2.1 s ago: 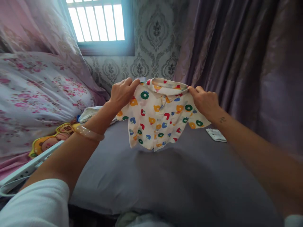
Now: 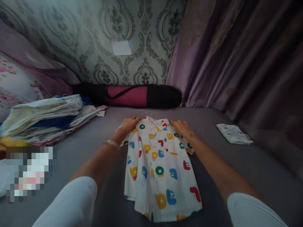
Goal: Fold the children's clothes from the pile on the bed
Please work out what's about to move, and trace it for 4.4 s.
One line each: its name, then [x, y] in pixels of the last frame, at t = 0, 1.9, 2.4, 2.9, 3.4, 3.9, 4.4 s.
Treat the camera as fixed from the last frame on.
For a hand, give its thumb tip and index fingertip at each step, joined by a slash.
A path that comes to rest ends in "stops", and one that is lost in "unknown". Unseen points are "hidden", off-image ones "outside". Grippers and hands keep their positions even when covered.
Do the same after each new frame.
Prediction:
left hand: [136, 123]/[139, 121] [120, 128]/[120, 126] [119, 130]/[116, 126] unknown
right hand: [173, 124]/[171, 125] [194, 132]/[189, 130] [191, 134]/[194, 133] [199, 138]/[199, 141] [193, 186]/[197, 194] [192, 187]/[198, 194] [196, 191]/[191, 178]

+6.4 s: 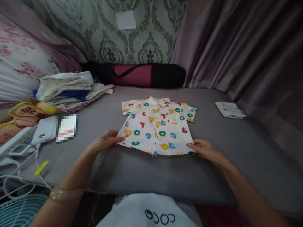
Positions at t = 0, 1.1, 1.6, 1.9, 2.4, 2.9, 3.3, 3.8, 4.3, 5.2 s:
left hand: [128, 138]/[121, 141] [136, 113]/[135, 114] [127, 105]/[125, 109] [143, 111]/[141, 106] [149, 110]/[146, 104] [147, 105]/[146, 101] [148, 108]/[144, 103] [148, 125]/[149, 116] [156, 144]/[157, 130] [145, 134]/[147, 131]

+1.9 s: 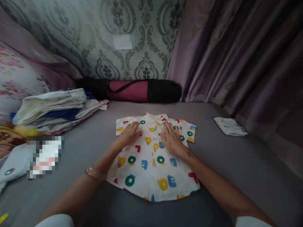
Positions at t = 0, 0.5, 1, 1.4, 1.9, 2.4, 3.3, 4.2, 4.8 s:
white child's shirt with colorful letters: [153, 153] [153, 153] [153, 153] [153, 153] [153, 153] [153, 153] [153, 153] [147, 153] [148, 153]
left hand: [138, 131]/[137, 125] [145, 129]/[142, 122] [143, 123]/[142, 118] [144, 127]/[140, 121] [144, 149]/[146, 137] [154, 176]/[154, 155] [140, 164]/[143, 158] [202, 133]/[196, 130] [179, 114]/[178, 115]
right hand: [161, 135]/[163, 127] [164, 127]/[168, 120] [166, 124]/[170, 119] [173, 123]/[176, 118] [175, 142]/[174, 132] [160, 176]/[153, 160] [163, 187]/[153, 170] [194, 167]/[192, 171] [188, 176]/[185, 162]

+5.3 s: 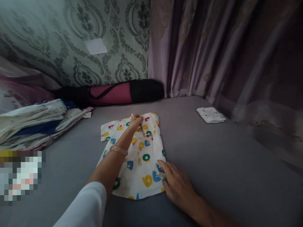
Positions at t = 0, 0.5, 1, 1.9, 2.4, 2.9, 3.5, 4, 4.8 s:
left hand: [143, 118]/[143, 118] [146, 120]/[149, 115] [151, 131]/[150, 123] [162, 179]/[162, 159] [160, 176]/[157, 157] [160, 178]/[157, 158] [160, 180]/[159, 157] [155, 174]/[154, 156] [120, 150]/[124, 143]
right hand: [168, 181]/[156, 162] [164, 182]/[148, 170] [170, 162]/[166, 162] [147, 125]/[150, 118] [139, 130]/[139, 123] [138, 131]/[138, 124] [133, 136]/[133, 128] [145, 121]/[148, 116] [150, 151]/[150, 139]

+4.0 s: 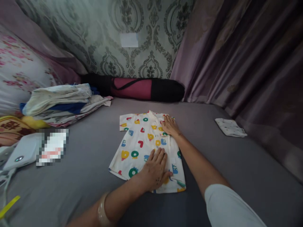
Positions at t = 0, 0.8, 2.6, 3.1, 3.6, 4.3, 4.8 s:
white child's shirt with colorful letters: [149, 149] [149, 149] [147, 146] [149, 149] [155, 150] [158, 151] [155, 150]
left hand: [172, 174]/[170, 156] [140, 143]/[142, 138] [124, 150]/[119, 156] [125, 152]/[122, 156] [137, 160]/[140, 155] [147, 168]/[148, 163] [151, 165]/[149, 167]
right hand: [162, 121]/[164, 116] [167, 150]/[167, 139] unknown

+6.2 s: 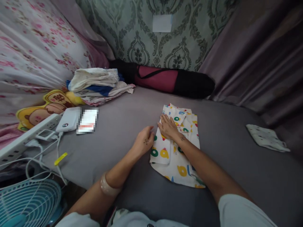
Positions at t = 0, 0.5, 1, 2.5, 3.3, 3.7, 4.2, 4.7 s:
white child's shirt with colorful letters: [177, 143] [177, 143] [177, 143] [180, 143] [180, 143] [182, 139] [182, 130] [181, 129]
left hand: [152, 133]/[154, 128] [148, 130]/[151, 126] [147, 128]/[149, 125] [154, 150]/[163, 150] [152, 148]/[162, 153] [162, 146]/[162, 148] [161, 137]/[160, 140] [160, 135]/[159, 133]
right hand: [158, 124]/[160, 117] [154, 137]/[154, 127] [153, 142]/[153, 131] [200, 159]/[197, 160] [202, 165]/[193, 160] [201, 161]/[194, 160] [201, 150]/[198, 155] [200, 148]/[198, 146]

